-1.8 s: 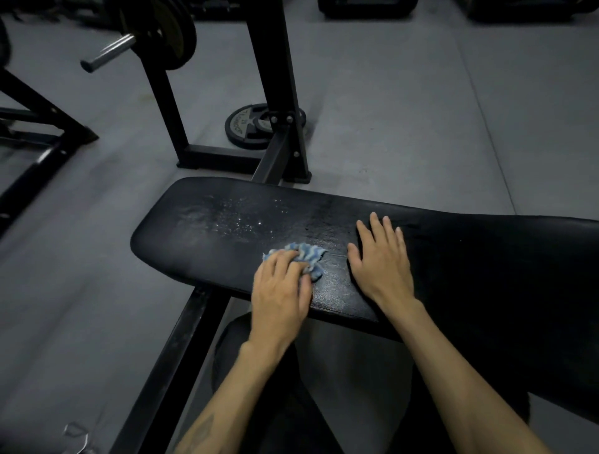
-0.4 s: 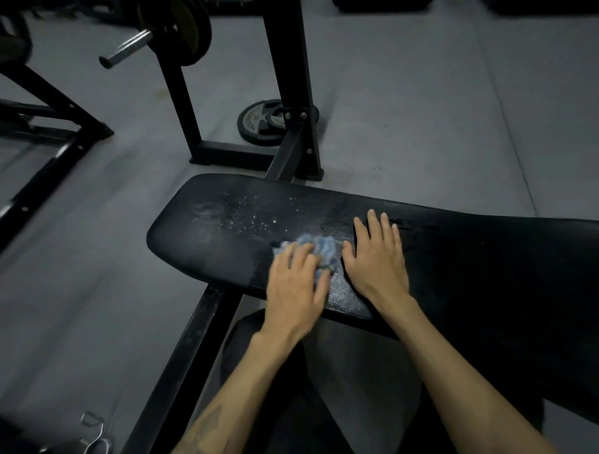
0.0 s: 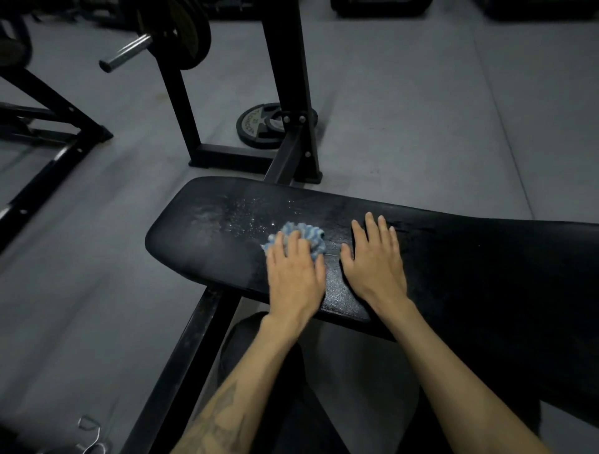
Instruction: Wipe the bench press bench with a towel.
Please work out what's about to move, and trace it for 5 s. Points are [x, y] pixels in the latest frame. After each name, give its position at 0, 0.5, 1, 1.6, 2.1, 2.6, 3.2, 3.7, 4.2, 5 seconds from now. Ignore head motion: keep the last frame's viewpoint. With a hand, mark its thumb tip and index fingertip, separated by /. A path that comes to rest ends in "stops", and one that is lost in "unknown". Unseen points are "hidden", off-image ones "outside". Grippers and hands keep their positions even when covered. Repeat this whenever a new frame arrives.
blue and white striped towel: [298, 241] [321, 244] [325, 234] [319, 219] [312, 203] [307, 195] [333, 200] [330, 201] [317, 220] [277, 251]
left hand: [319, 256]/[306, 249] [338, 262]/[324, 244] [333, 254]/[330, 240] [321, 235]/[318, 222] [318, 217]/[312, 203] [318, 206]/[315, 190] [344, 210]/[344, 198] [334, 214]/[336, 204] [328, 235]/[326, 220] [275, 270]/[276, 255]
right hand: [346, 243]/[359, 219] [347, 243]/[359, 218] [348, 244]/[358, 219] [346, 244]/[357, 221] [346, 245]/[357, 223] [345, 244]/[357, 222] [347, 244]/[357, 222] [346, 244]/[357, 223] [346, 244]/[357, 220] [317, 243]/[325, 221]

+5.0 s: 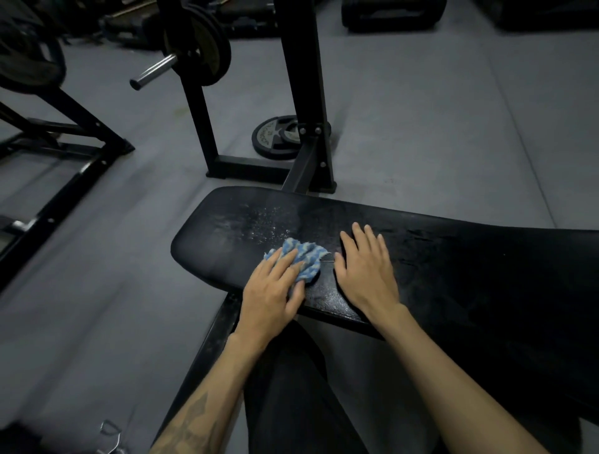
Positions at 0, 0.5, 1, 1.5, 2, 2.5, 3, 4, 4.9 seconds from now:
blue and white striped towel: [299, 258] [268, 248] [268, 243] [287, 238] [293, 232] [299, 231] [301, 218] [290, 197] [292, 190]
left hand: [297, 277]/[297, 263] [271, 262]/[266, 259] [279, 257]/[271, 251] [303, 252]/[302, 238] [309, 247]/[309, 232] [307, 248]/[309, 222] [300, 232]/[299, 211] [298, 205]/[293, 190] [295, 199]/[292, 188]
right hand: [339, 251]/[346, 229] [336, 252]/[345, 229] [333, 254]/[341, 231] [333, 254]/[341, 232] [333, 253]/[341, 232] [327, 253]/[335, 233] [321, 246]/[329, 225] stops

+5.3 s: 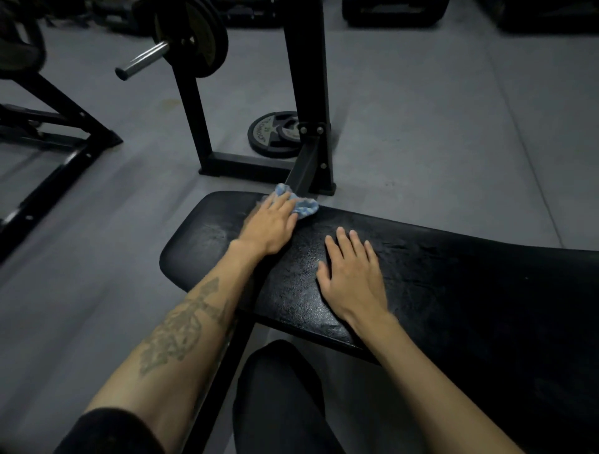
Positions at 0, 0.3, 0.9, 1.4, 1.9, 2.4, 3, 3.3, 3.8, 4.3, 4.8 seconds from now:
blue and white striped towel: [293, 202] [278, 199] [274, 218] [280, 208] [279, 208] [288, 217] [267, 217] [275, 222] [270, 231] [270, 244] [264, 249]
left hand: [296, 211]/[291, 199] [288, 210]/[284, 191] [265, 235]/[274, 207] [281, 218]/[288, 198] [288, 222]/[283, 200] [292, 232]/[293, 208] [270, 231]/[268, 206] [286, 241]/[282, 217] [280, 254]/[278, 231] [275, 268]/[278, 243] [268, 277]/[270, 252]
right hand: [321, 260]/[331, 237] [307, 257]/[323, 233] stops

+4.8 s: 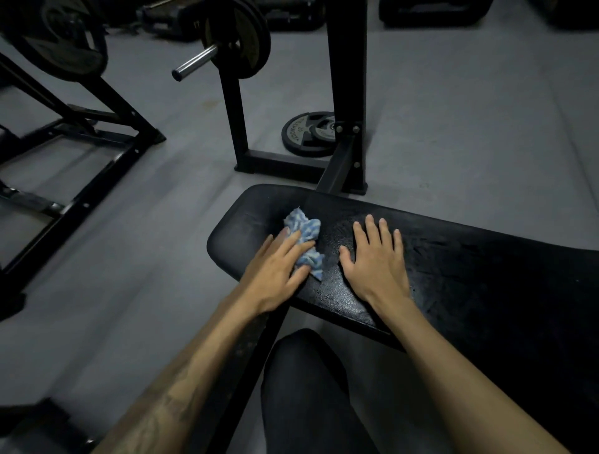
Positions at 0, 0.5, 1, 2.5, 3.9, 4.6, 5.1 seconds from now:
blue and white striped towel: [304, 239] [297, 246] [297, 258] [262, 260] [236, 238] [249, 243] [251, 245]
left hand: [308, 264]/[309, 242] [297, 270]/[300, 248] [298, 284]/[301, 260] [283, 273]/[280, 255] [247, 248]/[243, 233] [262, 257]/[263, 236] [266, 247]/[264, 223]
right hand: [344, 245]/[361, 222] [344, 246]/[361, 222] [344, 248]/[357, 227] [296, 264]/[300, 247] [292, 265]/[298, 249] [287, 260]/[295, 244] [288, 260]/[295, 242]

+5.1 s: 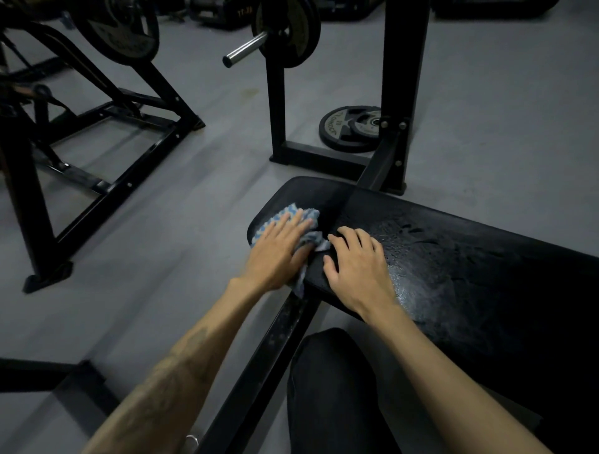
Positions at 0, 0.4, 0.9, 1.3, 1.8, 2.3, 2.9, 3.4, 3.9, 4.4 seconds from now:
blue and white striped towel: [292, 238] [296, 239] [294, 228] [301, 219] [309, 210] [314, 208] [302, 202] [298, 230] [301, 238] [355, 207]
left hand: [307, 241]/[306, 217] [318, 245]/[317, 219] [313, 233]/[315, 207] [323, 227]/[327, 201] [329, 214]/[334, 192] [335, 212]/[340, 190] [304, 198]/[304, 186] [300, 229]/[295, 219] [307, 257]/[306, 233] [365, 249]/[358, 202]
right hand: [330, 256]/[337, 239] [330, 256]/[336, 242] [330, 256]/[336, 241] [330, 256]/[336, 240] [329, 256]/[335, 240] [329, 256]/[335, 240] [330, 255]/[334, 239] [327, 255]/[333, 237] [329, 260]/[338, 230] [425, 262]/[435, 173]

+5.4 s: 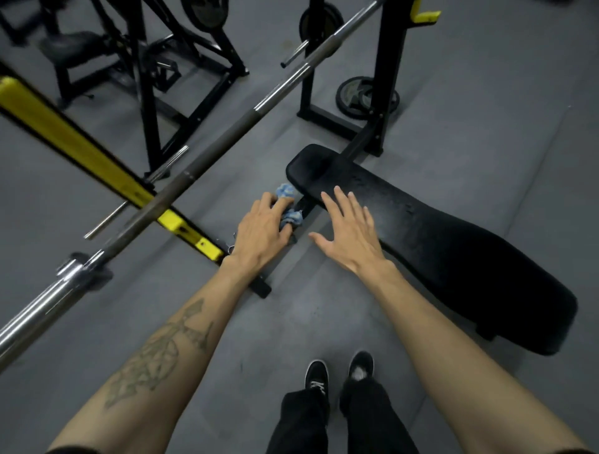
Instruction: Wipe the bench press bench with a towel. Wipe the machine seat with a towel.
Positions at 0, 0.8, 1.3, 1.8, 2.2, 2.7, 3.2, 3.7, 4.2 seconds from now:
blue and white striped towel: [288, 206] [59, 331] outside outside outside outside outside outside outside
left hand: [289, 224]/[289, 203] [64, 345]/[55, 311] outside outside outside outside outside outside outside
right hand: [312, 233]/[327, 191] [88, 345]/[88, 284] outside outside outside outside outside outside outside

